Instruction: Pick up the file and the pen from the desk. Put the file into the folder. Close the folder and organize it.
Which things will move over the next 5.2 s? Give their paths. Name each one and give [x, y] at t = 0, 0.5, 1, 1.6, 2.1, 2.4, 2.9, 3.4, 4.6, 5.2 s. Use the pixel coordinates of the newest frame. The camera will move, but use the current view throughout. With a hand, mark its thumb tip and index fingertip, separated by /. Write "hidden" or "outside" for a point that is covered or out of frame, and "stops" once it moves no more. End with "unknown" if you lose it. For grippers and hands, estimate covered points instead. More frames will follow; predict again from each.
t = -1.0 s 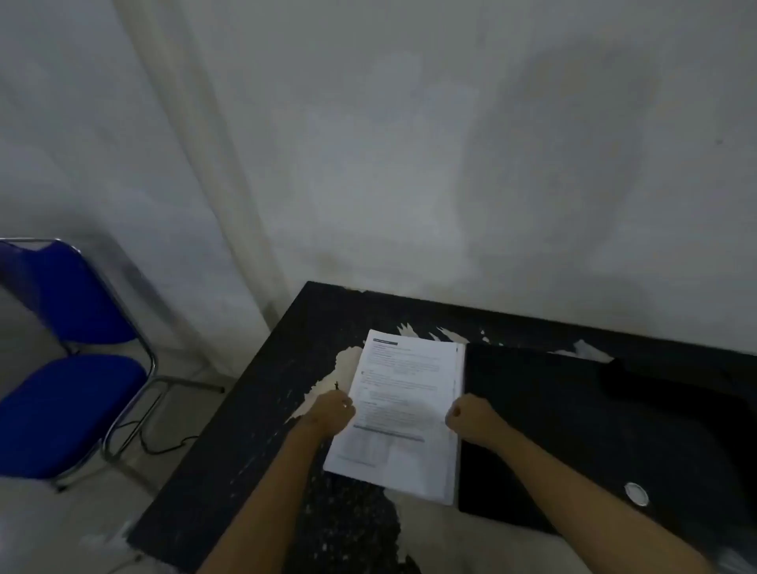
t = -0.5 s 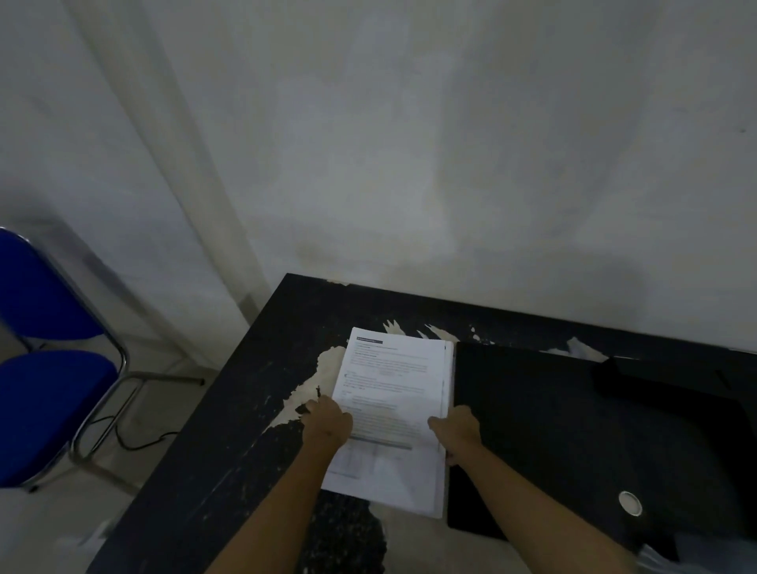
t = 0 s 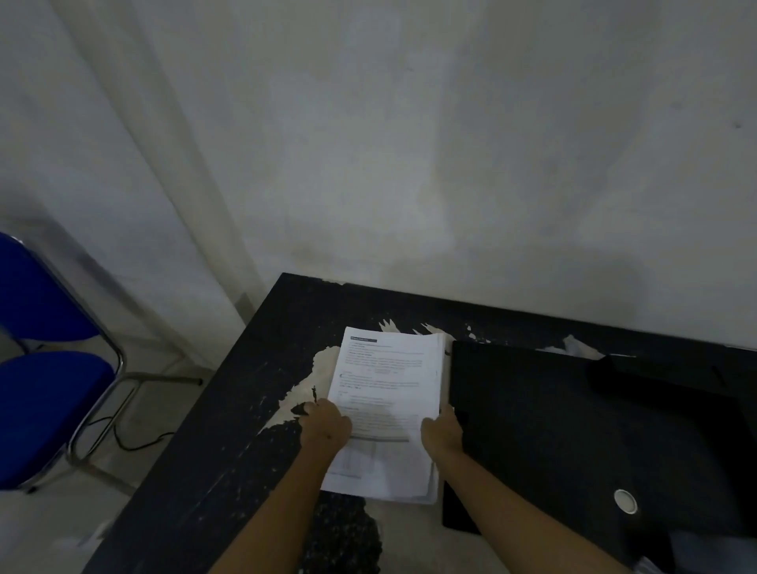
stack of white printed papers: [386, 412] [420, 406] [519, 447] [593, 462] [598, 455] [627, 463] [719, 477] outside outside outside
black document folder: [603, 452] [603, 452] [603, 452] [603, 452] [603, 452] [603, 452] [603, 452] [603, 452] [624, 466] outside
left hand: [341, 416]/[321, 408] [358, 394]/[366, 403] [440, 405]/[451, 416] [498, 420]/[504, 428] [500, 412]/[500, 420] [526, 421]/[510, 411] [600, 456]/[598, 451] [663, 497]/[619, 437] [454, 434]/[436, 424] outside
right hand: [432, 424]/[437, 405] [471, 413]/[469, 395] [591, 453]/[587, 439] outside outside outside outside outside [582, 550]/[574, 488] [719, 382]/[717, 353]

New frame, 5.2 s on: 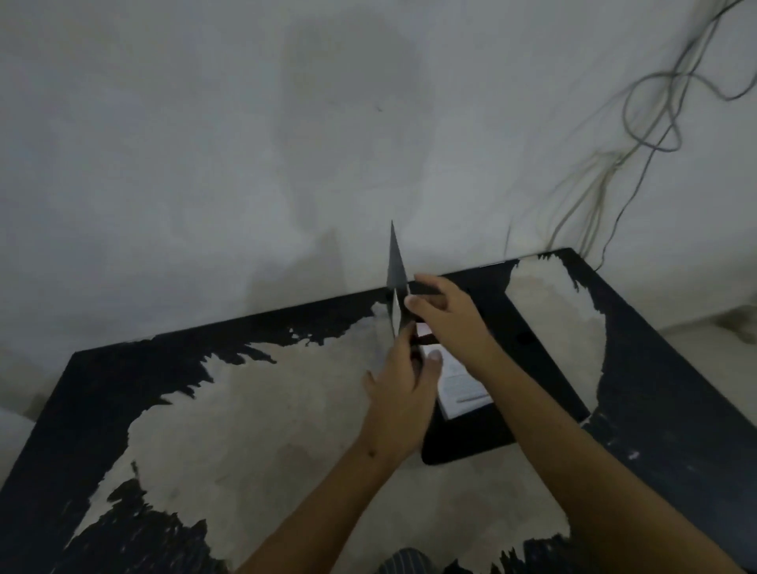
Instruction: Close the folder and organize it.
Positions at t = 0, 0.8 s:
black document folder: [455, 349] [523, 310]
left hand: [434, 345]/[428, 314] [495, 401]/[477, 362]
right hand: [406, 300]/[410, 279] [539, 334]/[543, 359]

